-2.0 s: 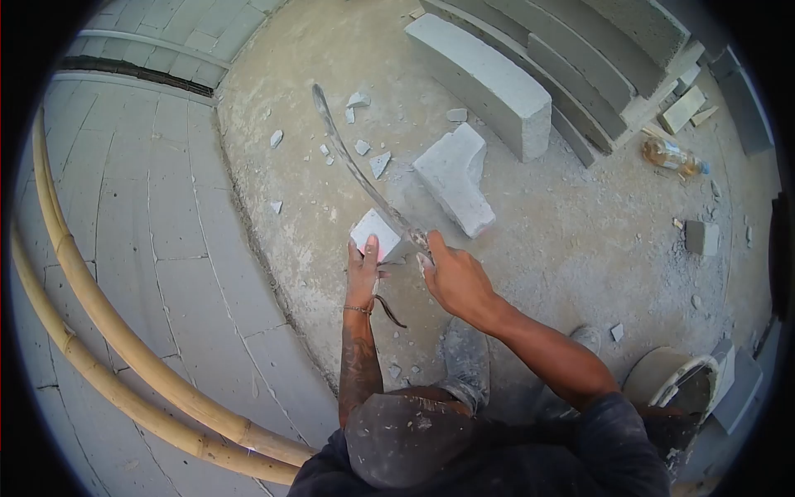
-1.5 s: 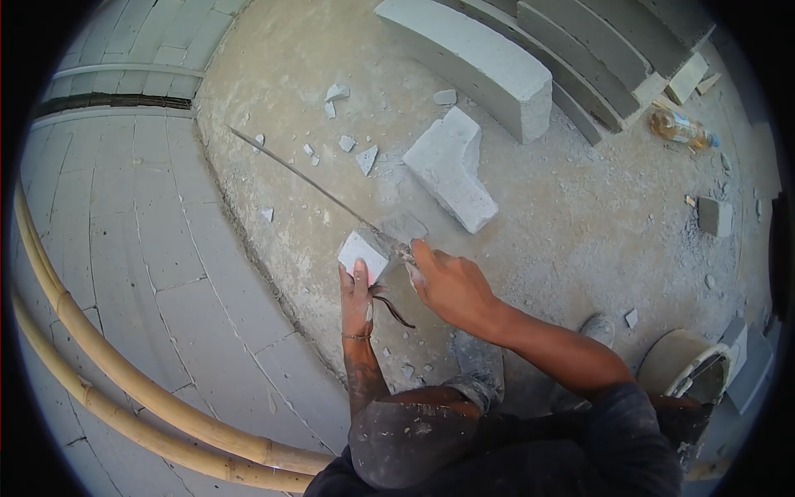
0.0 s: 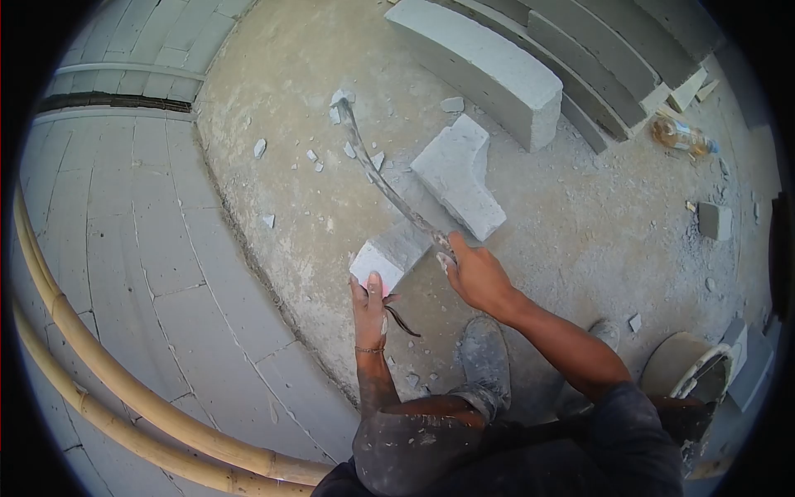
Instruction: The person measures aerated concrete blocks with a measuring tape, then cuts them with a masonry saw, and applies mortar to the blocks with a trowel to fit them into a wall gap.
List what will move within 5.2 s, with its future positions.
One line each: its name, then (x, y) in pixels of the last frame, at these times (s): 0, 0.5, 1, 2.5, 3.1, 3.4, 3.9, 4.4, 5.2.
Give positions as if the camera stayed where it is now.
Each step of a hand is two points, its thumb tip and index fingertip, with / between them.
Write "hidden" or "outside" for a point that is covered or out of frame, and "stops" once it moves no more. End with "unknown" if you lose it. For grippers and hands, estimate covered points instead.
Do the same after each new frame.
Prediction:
small cut aerated concrete block with pink mark: (390, 256) (389, 250) (393, 265) (391, 246) (390, 249) (387, 250) (383, 252) (388, 222) (376, 221)
curved metal sickle blade: (383, 185) (387, 158) (367, 191) (410, 209) (412, 202) (413, 227) (407, 229) (448, 232) (487, 261)
left hand: (372, 271)/(364, 259) (373, 266)/(363, 253) (379, 281)/(367, 263) (373, 256)/(371, 245) (370, 258)/(367, 246) (369, 259)/(367, 245) (366, 261)/(366, 248) (353, 214)/(338, 218) (361, 230)/(331, 233)
right hand: (451, 267)/(456, 242) (449, 253)/(455, 237) (443, 261)/(449, 247) (455, 268)/(462, 252) (455, 288)/(462, 271) (458, 301)/(463, 283) (458, 309)/(462, 293) (487, 282)/(491, 266) (551, 301)/(556, 279)

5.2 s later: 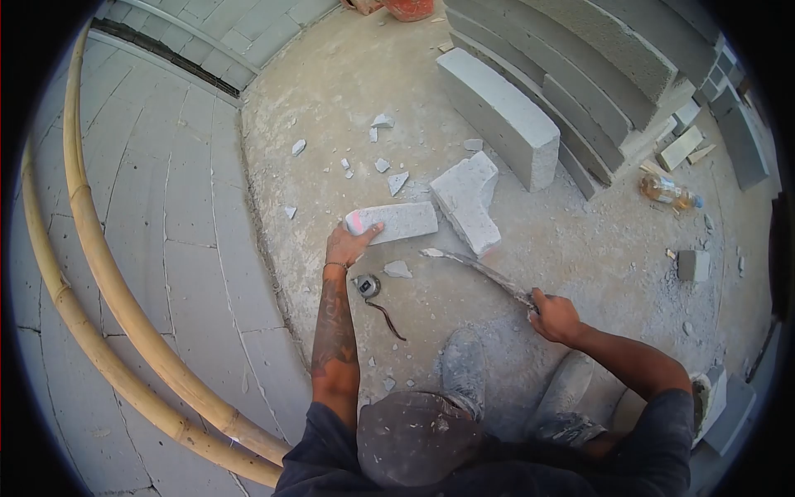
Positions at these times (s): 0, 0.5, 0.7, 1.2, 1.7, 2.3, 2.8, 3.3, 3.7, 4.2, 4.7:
small cut aerated concrete block with pink mark: (393, 222) (401, 225) (380, 242) hidden hidden hidden hidden hidden hidden (684, 414) (689, 377)
curved metal sickle blade: (481, 267) (592, 270) (591, 256) hidden hidden hidden hidden (643, 288) stops
mortar trowel with wooden handle: hidden hidden hidden hidden hidden hidden hidden (670, 452) (670, 452) (677, 432) (667, 443)
left hand: (379, 224)/(351, 226) (395, 233)/(368, 228) (313, 255)/(334, 258) unknown
right hand: (532, 316)/(539, 298) (627, 306)/(630, 298) (626, 284)/(634, 290) unknown

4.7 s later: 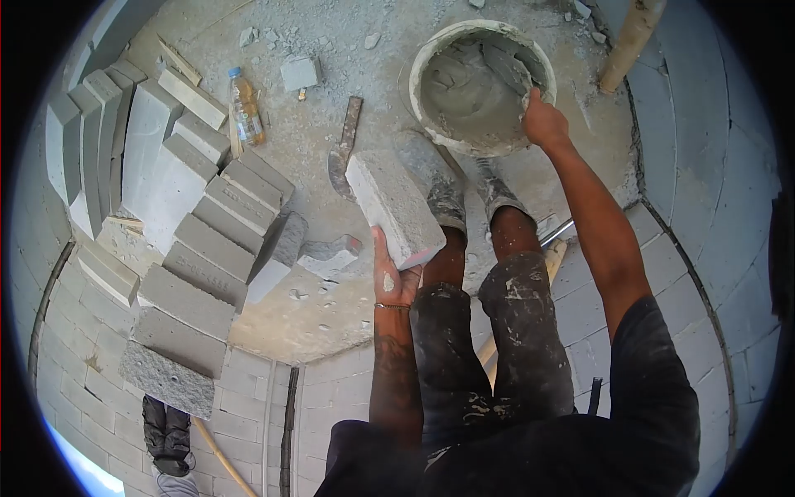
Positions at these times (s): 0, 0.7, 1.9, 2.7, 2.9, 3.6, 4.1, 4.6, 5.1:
small cut aerated concrete block with pink mark: (394, 209) (396, 176) (304, 130) (349, 209) (325, 188) (330, 225) (269, 184) (141, 249) (260, 309)
mortar trowel with wooden handle: (507, 70) (459, 103) (530, 327) (430, 78) (460, 396) (439, 319) (478, 358) (645, 127) outside
left hand: (371, 229)/(395, 212) (373, 198)/(396, 182) (251, 251)/(320, 154) (290, 306)/(351, 226) (281, 296)/(343, 225) (289, 301)/(348, 235) (240, 287)/(295, 208) (183, 352)/(197, 233) (248, 382)/(365, 291)
right hand: (527, 112)/(533, 110) (503, 141)/(500, 130) (663, 292)/(683, 261) (712, 214)/(679, 190) (656, 370)/(633, 352) (688, 341)/(668, 333) (651, 362)/(639, 339) (688, 265)/(677, 249) (685, 277)/(668, 239)

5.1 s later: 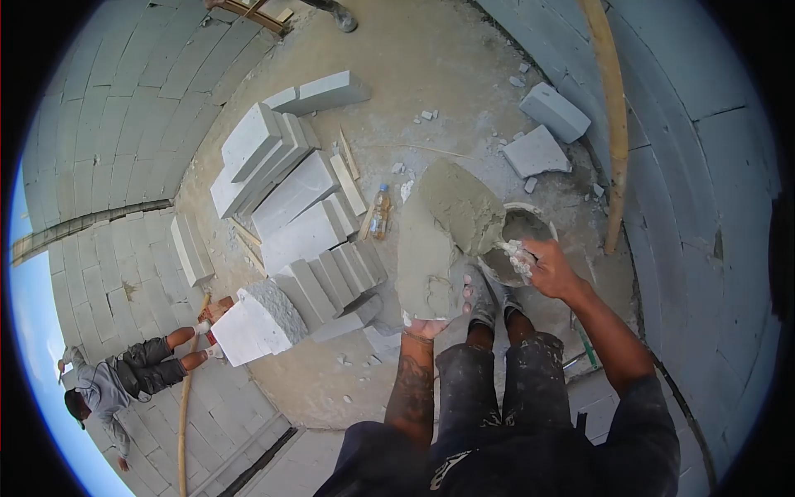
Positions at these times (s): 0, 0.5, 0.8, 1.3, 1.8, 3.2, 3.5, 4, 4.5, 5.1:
small cut aerated concrete block with pink mark: (429, 255) (438, 255) (456, 277) (474, 260) (484, 278) (520, 261) (519, 272) (510, 269) (504, 260) (495, 260)
mortar trowel with wooden handle: (462, 207) (511, 285) (531, 251) (511, 311) (524, 259) (541, 294) (559, 246) (546, 267) (508, 327) (514, 319)
left hand: (409, 274)/(450, 261) (423, 274)/(449, 266) (438, 289)/(451, 284) (460, 285)/(471, 283) (466, 292)/(470, 291) (489, 272)/(507, 274) (490, 276)/(505, 278) (484, 274)/(498, 273) (479, 268)/(491, 269) (463, 270)/(481, 270)
right hand: (517, 261)/(514, 256) (532, 336)/(537, 324) (543, 299)/(551, 286) (558, 330)/(560, 312) (553, 305)/(558, 287) (579, 318)/(585, 309) (593, 283)/(593, 281) (579, 304)/(578, 307) (553, 349)/(557, 347) (559, 340)/(561, 338)

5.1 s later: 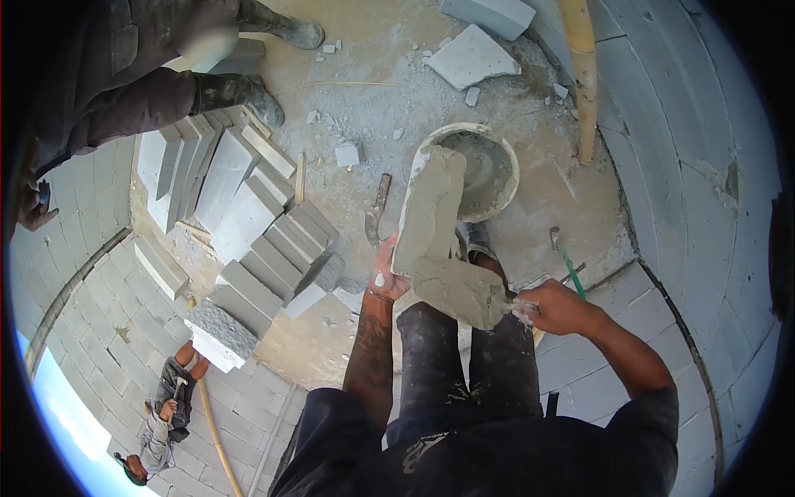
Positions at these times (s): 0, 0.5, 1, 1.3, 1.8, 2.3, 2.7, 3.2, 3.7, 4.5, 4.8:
small cut aerated concrete block with pink mark: (429, 211) (438, 218) (427, 193) (421, 199) (412, 213) (432, 280) (415, 289) (413, 281) (391, 306) (398, 295) (389, 303)
mortar trowel with wooden handle: (461, 291) (486, 193) (490, 247) (480, 198) (446, 232) (538, 191) (509, 254) (525, 198) (458, 182) (450, 165) (451, 186)
left hand: (389, 234)/(414, 227) (399, 232)/(420, 228) (398, 212)/(434, 206) (388, 224)/(430, 210) (383, 237)/(411, 229) (399, 281)/(439, 280) (370, 295)/(410, 295) (360, 299)/(400, 301) (368, 308)/(405, 312) (365, 298)/(408, 293) unknown
right hand: (523, 313)/(527, 308) (545, 230)/(541, 236) (529, 288)/(528, 288) (495, 244)/(499, 242) (470, 286)/(476, 281) (529, 253)/(535, 239) (529, 288)/(536, 269) (554, 256)/(550, 256) (470, 205)/(471, 204) (456, 193)/(459, 194) (477, 218)/(476, 212)

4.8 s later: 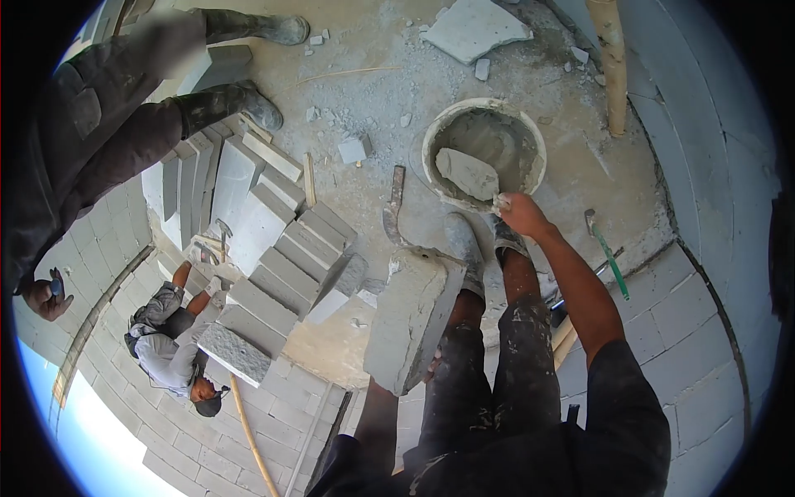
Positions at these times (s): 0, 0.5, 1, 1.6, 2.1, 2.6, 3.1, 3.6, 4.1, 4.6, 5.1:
small cut aerated concrete block with pink mark: (401, 322) (384, 337) (412, 292) (411, 296) (406, 302) (415, 309) (414, 299) (414, 298) (415, 345) (421, 345) (414, 267)
mortar trowel with wooden handle: (468, 174) (467, 282) (517, 169) (510, 286) (513, 304) (508, 286) (548, 217) (541, 226) (510, 279) (472, 302) (492, 165)
right hand: (502, 209)/(500, 202) (509, 316)/(528, 276) (532, 231)/(537, 219) (619, 328)/(605, 332) (604, 335)/(592, 332) (606, 319)/(595, 321) (590, 284)/(587, 275) (564, 257)/(566, 257) (607, 316)/(612, 309) (603, 340)/(610, 331) (504, 205)/(512, 197)

